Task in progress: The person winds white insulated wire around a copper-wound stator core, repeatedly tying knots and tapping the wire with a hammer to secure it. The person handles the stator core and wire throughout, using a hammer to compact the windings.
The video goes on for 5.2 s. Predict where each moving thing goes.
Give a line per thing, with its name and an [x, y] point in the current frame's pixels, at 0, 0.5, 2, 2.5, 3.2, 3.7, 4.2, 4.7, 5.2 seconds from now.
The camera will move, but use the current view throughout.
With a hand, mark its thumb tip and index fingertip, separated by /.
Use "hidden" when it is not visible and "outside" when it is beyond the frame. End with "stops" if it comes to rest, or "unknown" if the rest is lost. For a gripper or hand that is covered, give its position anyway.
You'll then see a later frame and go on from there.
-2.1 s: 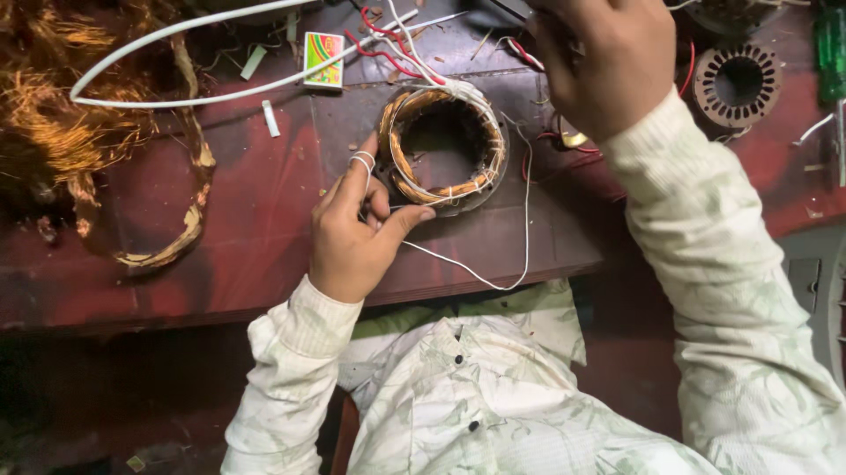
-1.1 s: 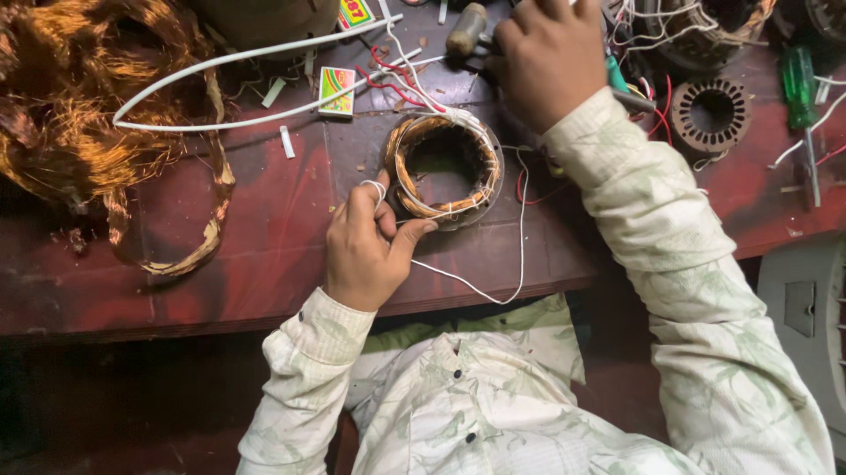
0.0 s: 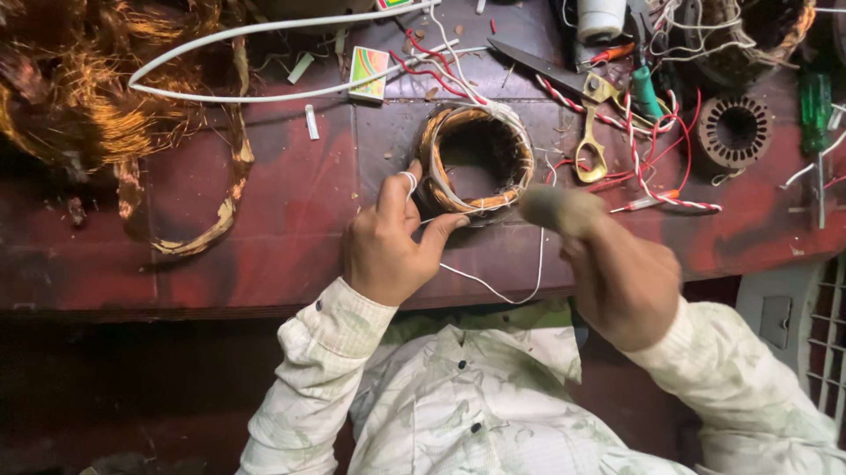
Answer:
copper-wound stator core: [476, 161] [469, 165] [468, 166] [478, 173] [486, 179] [484, 183] [466, 172] stops
small hammer: [588, 251] [585, 204] [547, 198] [557, 158] [548, 132] [561, 135] [586, 233] [569, 242] [543, 204]
thin white binding wire: [500, 294] [494, 288] [488, 262] [506, 271] [523, 275] [515, 283] [481, 276] [476, 273] [478, 270]
left hand: [460, 216]/[416, 170] [464, 226]/[414, 175] [479, 229]/[418, 174] [481, 237]/[419, 178] [479, 247]/[419, 183] [477, 245]/[422, 182] [469, 234]/[408, 177] stops
right hand: [560, 238]/[555, 207] [587, 217]/[569, 172] [536, 208]/[507, 187] [554, 162]/[512, 144] [549, 134]/[509, 115] [566, 145]/[531, 115] [569, 256]/[566, 206] [558, 263]/[548, 222] [538, 227]/[512, 192]

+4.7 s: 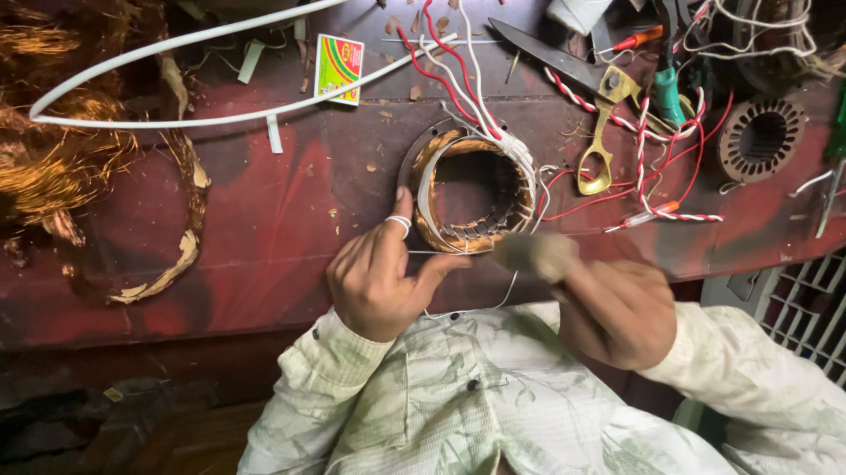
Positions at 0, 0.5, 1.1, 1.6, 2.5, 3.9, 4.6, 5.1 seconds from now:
copper-wound stator core: [469, 189] [467, 194] [472, 194] [476, 198] [463, 189] [483, 202] stops
small hammer: [582, 290] [558, 246] [541, 268] [617, 131] [608, 178] stops
thin white binding wire: [473, 311] [475, 309] [476, 311] [473, 339] [448, 337] [459, 312] [518, 363] [472, 333]
left hand: [469, 259]/[402, 190] [470, 263]/[402, 196] [472, 265]/[405, 195] [449, 285]/[388, 221] [511, 384]/[556, 256] [474, 287]/[496, 266] [467, 288]/[491, 271] [466, 279]/[482, 273]
right hand: [565, 290]/[560, 254] [548, 257]/[523, 207] [540, 262]/[520, 219] [575, 151]/[585, 124] [450, 312]/[439, 288] [550, 212]/[557, 182] [653, 339]/[653, 324] outside

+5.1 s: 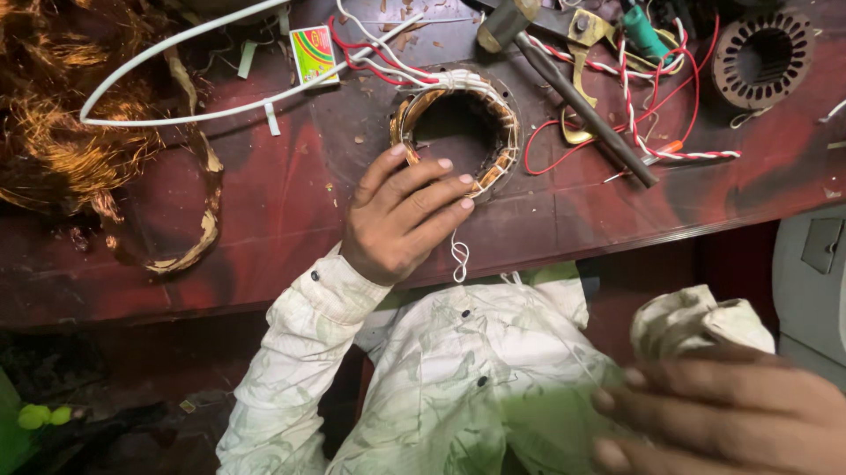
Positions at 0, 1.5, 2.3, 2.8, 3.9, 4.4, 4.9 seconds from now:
thin white binding wire: [460, 260] [467, 258] [487, 246] [483, 249] [478, 236] [536, 219] [476, 209]
left hand: [450, 213]/[463, 204] [461, 236]/[471, 221] [485, 242]/[489, 233] [476, 241]/[481, 231] [471, 250]/[467, 245] [466, 245]/[453, 234] [466, 241]/[455, 231]
right hand: [637, 425]/[630, 407] [552, 189]/[549, 173] [520, 162]/[515, 147] [482, 180]/[486, 168] [541, 242]/[541, 235] [593, 369]/[594, 341] [492, 249]/[494, 224]

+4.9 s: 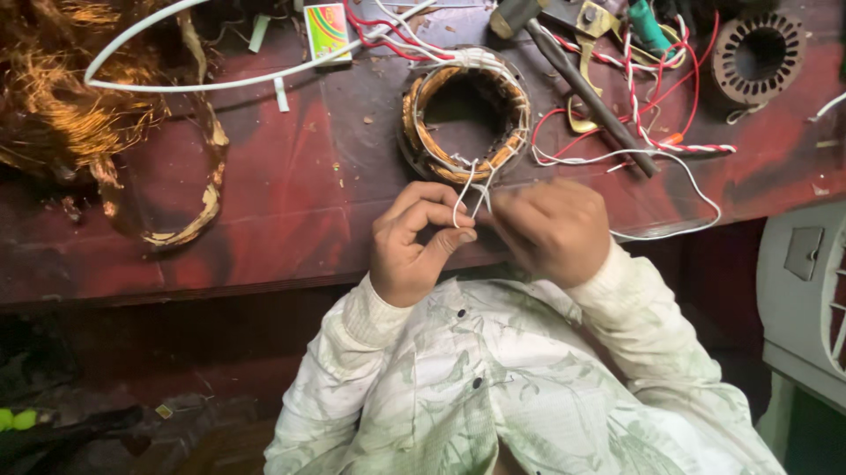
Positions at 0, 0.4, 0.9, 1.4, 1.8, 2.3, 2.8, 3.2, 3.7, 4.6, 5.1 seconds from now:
small hammer: [567, 73] [567, 73] [567, 73] [567, 73] [567, 73] [567, 73] [567, 73] [569, 68] [606, 235] [528, 220] [601, 155]
thin white binding wire: [482, 198] [476, 224] [466, 209] [503, 210] [497, 221] [495, 205] [455, 196] [439, 235] [449, 244] [452, 244] [443, 192]
left hand: [473, 229]/[462, 219] [463, 227]/[462, 227] [463, 235]/[456, 224] [499, 241]/[522, 228] [444, 141]/[469, 170] [413, 123]/[434, 161] [371, 204]/[392, 217] [464, 213]/[397, 141] [457, 194]/[409, 131] [444, 192]/[408, 132] [486, 201]/[408, 125]
right hand: [497, 238]/[501, 213] [497, 322]/[507, 291] [484, 182]/[494, 160] [489, 179]/[506, 162] [501, 183]/[512, 167] [488, 178]/[512, 165] [491, 184]/[506, 171] [568, 103]/[584, 72] [602, 224]/[584, 181] [540, 261]/[517, 196] [602, 193]/[586, 117]

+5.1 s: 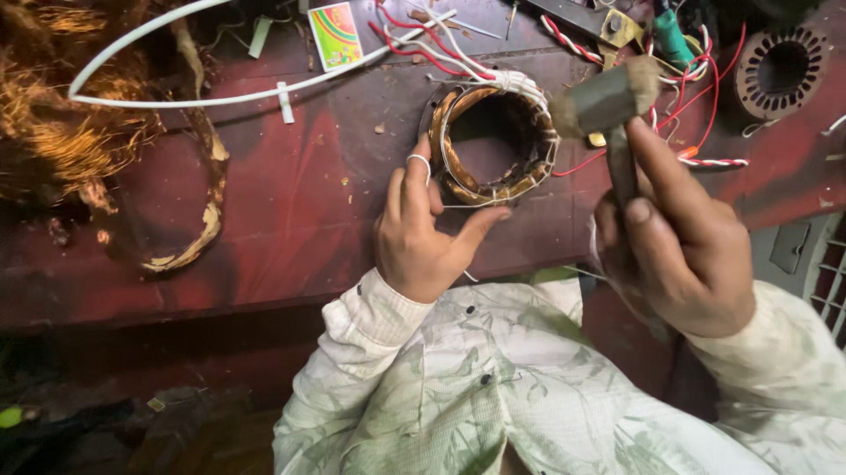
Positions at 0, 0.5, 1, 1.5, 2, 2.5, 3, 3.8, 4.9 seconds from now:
copper-wound stator core: [492, 141] [493, 143] [496, 139] [496, 144] [502, 145] [489, 140] [497, 135] [511, 131] [512, 112]
small hammer: [624, 178] [570, 220] [557, 212] [567, 217] [616, 82] [586, 90] stops
thin white binding wire: [456, 207] [460, 210] [458, 208] [458, 210] [450, 211] [487, 253] [485, 252] [538, 209] [503, 251]
left hand: [500, 217]/[421, 138] [501, 213]/[419, 141] [501, 217]/[427, 143] [503, 219]/[426, 144] [450, 222]/[412, 148] [527, 372]/[544, 347] [491, 211]/[510, 164] [510, 206]/[536, 171] [502, 200]/[524, 190]
right hand: [623, 217]/[611, 138] [598, 211]/[557, 158] [588, 220]/[554, 153] [581, 239]/[542, 176] [607, 108]/[623, 48] [488, 240]/[483, 237] [496, 236]/[470, 211] [486, 323]/[496, 302] [530, 342]/[587, 290]

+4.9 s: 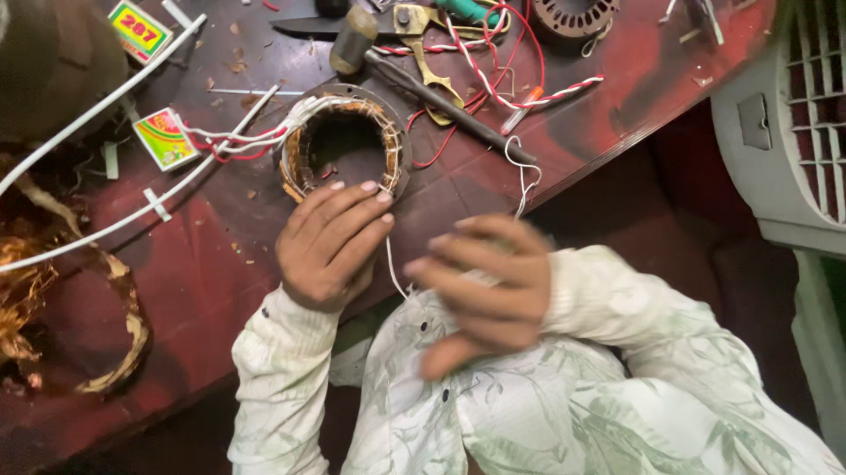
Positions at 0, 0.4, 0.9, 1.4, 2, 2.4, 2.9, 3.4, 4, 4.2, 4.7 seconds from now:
copper-wound stator core: [344, 152] [348, 145] [349, 148] [337, 164] stops
thin white binding wire: [395, 274] [410, 259] [505, 228] [411, 270] [402, 262] [422, 242] stops
left hand: [376, 229]/[388, 213] [377, 225]/[385, 221] [381, 227]/[387, 224] [382, 244]/[388, 241] [379, 245]/[376, 236] [414, 261]/[413, 250] stops
right hand: [425, 357]/[462, 287] [547, 214]/[547, 188] [639, 190]/[662, 183] [477, 235]/[477, 217] [416, 240]/[398, 221] [407, 171]/[396, 153] [413, 191]/[392, 171] [408, 195]/[376, 169] [402, 195]/[386, 179] stops

